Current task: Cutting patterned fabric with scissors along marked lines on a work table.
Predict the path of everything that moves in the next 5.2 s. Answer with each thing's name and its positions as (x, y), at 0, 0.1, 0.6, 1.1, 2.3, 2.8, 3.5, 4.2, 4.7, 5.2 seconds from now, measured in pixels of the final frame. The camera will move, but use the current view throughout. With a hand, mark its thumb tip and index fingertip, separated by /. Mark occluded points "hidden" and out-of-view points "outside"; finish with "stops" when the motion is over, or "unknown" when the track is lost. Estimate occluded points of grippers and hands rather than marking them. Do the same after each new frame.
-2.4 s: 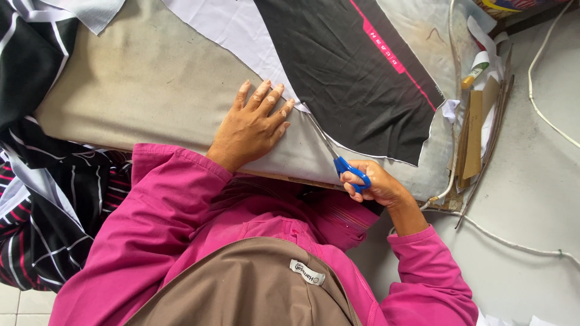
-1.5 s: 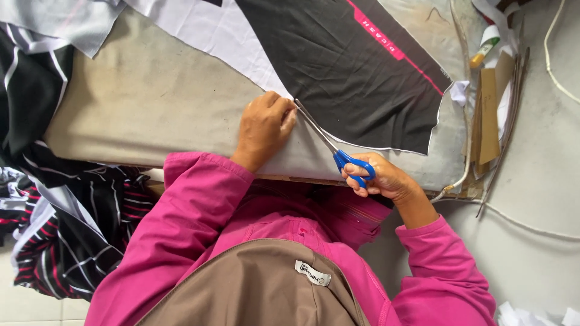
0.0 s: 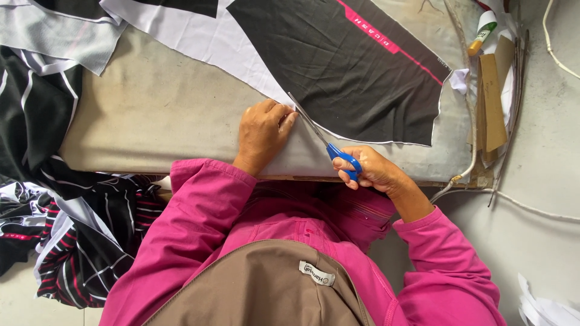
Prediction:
blue-handled scissors: (332, 149) (331, 149) (331, 146) (326, 141) (315, 133) (308, 126) (299, 117) (289, 104) (284, 98) (280, 91)
black, white and pink printed fabric sheet: (285, 50) (284, 50) (281, 49) (277, 51) (270, 48) (266, 47) (262, 43) (257, 40) (253, 35) (249, 24)
left hand: (294, 113)/(290, 114) (294, 113)/(289, 114) (293, 114)/(288, 115) (292, 114)/(287, 114) (291, 116)/(286, 116) (290, 116)/(283, 118) (288, 117)/(282, 120) (288, 119)/(280, 122) stops
right hand: (332, 161)/(338, 169) (331, 162)/(338, 170) (331, 160)/(339, 166) (328, 154)/(333, 161) (315, 144)/(322, 153) (308, 137)/(313, 147) (300, 126)/(305, 139) (290, 114)/(297, 127) (283, 106)/(291, 119) (280, 97)/(287, 112)

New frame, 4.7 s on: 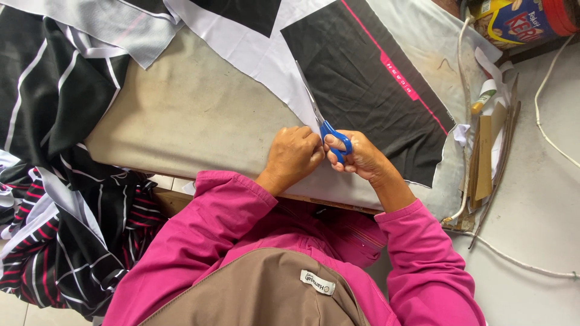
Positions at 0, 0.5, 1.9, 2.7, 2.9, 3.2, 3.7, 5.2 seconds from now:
blue-handled scissors: (324, 127) (323, 119) (315, 99) (314, 95) (328, 120) (414, 169) (417, 163) (456, 180)
black, white and pink printed fabric sheet: (306, 63) (305, 52) (297, 37) (298, 36) (298, 36) (311, 48) (313, 60) (311, 126)
left hand: (320, 148)/(313, 148) (320, 147)/(313, 149) (316, 149)/(313, 150) (317, 148)/(313, 151) (320, 149)/(313, 150) (303, 122)/(301, 122) (293, 117)/(288, 102) (231, 48)/(223, 47)
right hand: (324, 134)/(327, 147) (322, 126)/(324, 140) (314, 106)/(318, 119) (313, 104)/(319, 117) (329, 130)/(334, 141) (391, 180)/(397, 182) (408, 186)/(424, 181) (443, 180)/(448, 190)

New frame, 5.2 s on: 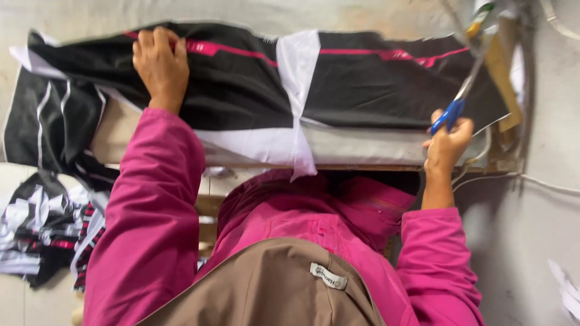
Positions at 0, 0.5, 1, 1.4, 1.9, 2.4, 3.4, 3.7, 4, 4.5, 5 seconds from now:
blue-handled scissors: (454, 107) (443, 93) (442, 101) (459, 95) (496, 106) (449, 40) (319, 153) (327, 177) (324, 185) (277, 151) (263, 144)
black, white and pink printed fabric sheet: (272, 91) (263, 95) (262, 103) (262, 92) (279, 88) (281, 82) (249, 84) (252, 82) (238, 84) (247, 79) (248, 75)
left hand: (182, 41)/(173, 41) (151, 65)/(146, 76) (136, 85)/(133, 93) (147, 58)/(141, 64) (224, 28)/(224, 27) (287, 30)/(284, 27) (155, 45)/(146, 45) (185, 83)/(162, 71) (146, 68)/(133, 63) (249, 57)/(249, 35) (246, 56)/(247, 33)
right hand: (438, 112)/(449, 121) (429, 105)/(435, 108) (437, 102)/(438, 102) (443, 100)/(442, 106) (475, 109)/(478, 115) (447, 55)/(463, 50) (317, 168)/(312, 170) (318, 191)/(322, 199) (317, 205)/(320, 208) (277, 162)/(270, 177) (257, 157)/(256, 168)

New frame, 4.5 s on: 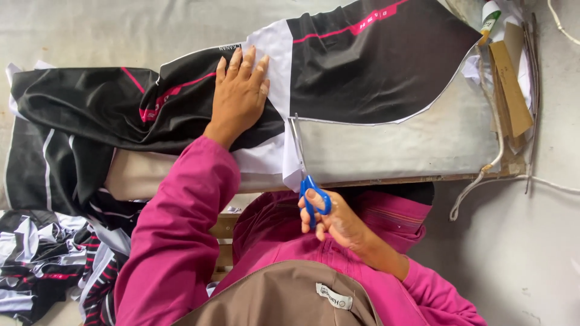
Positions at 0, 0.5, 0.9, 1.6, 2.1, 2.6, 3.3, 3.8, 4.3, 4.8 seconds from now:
blue-handled scissors: (306, 179) (291, 172) (288, 170) (287, 163) (287, 155) (286, 152) (284, 135) (285, 128) (282, 124) (282, 116)
right hand: (308, 192)/(299, 206) (287, 187)/(284, 198) (282, 188)/(281, 196) (282, 176)/(278, 189) (283, 168)/(278, 183) (282, 164)/(278, 178) (281, 144)/(275, 162) (282, 138)/(275, 157) (279, 130)/(274, 150) (278, 123)/(275, 142)

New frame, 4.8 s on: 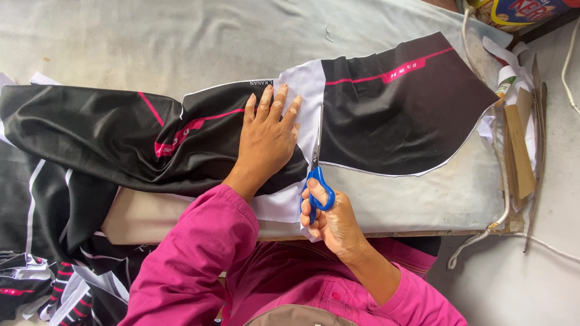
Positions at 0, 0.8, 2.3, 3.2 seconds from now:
blue-handled scissors: (315, 169) (319, 154) (327, 142) (357, 130)
right hand: (311, 178)/(303, 195) (316, 160)/(304, 178) (325, 146)/(317, 166) (357, 139)/(360, 154)

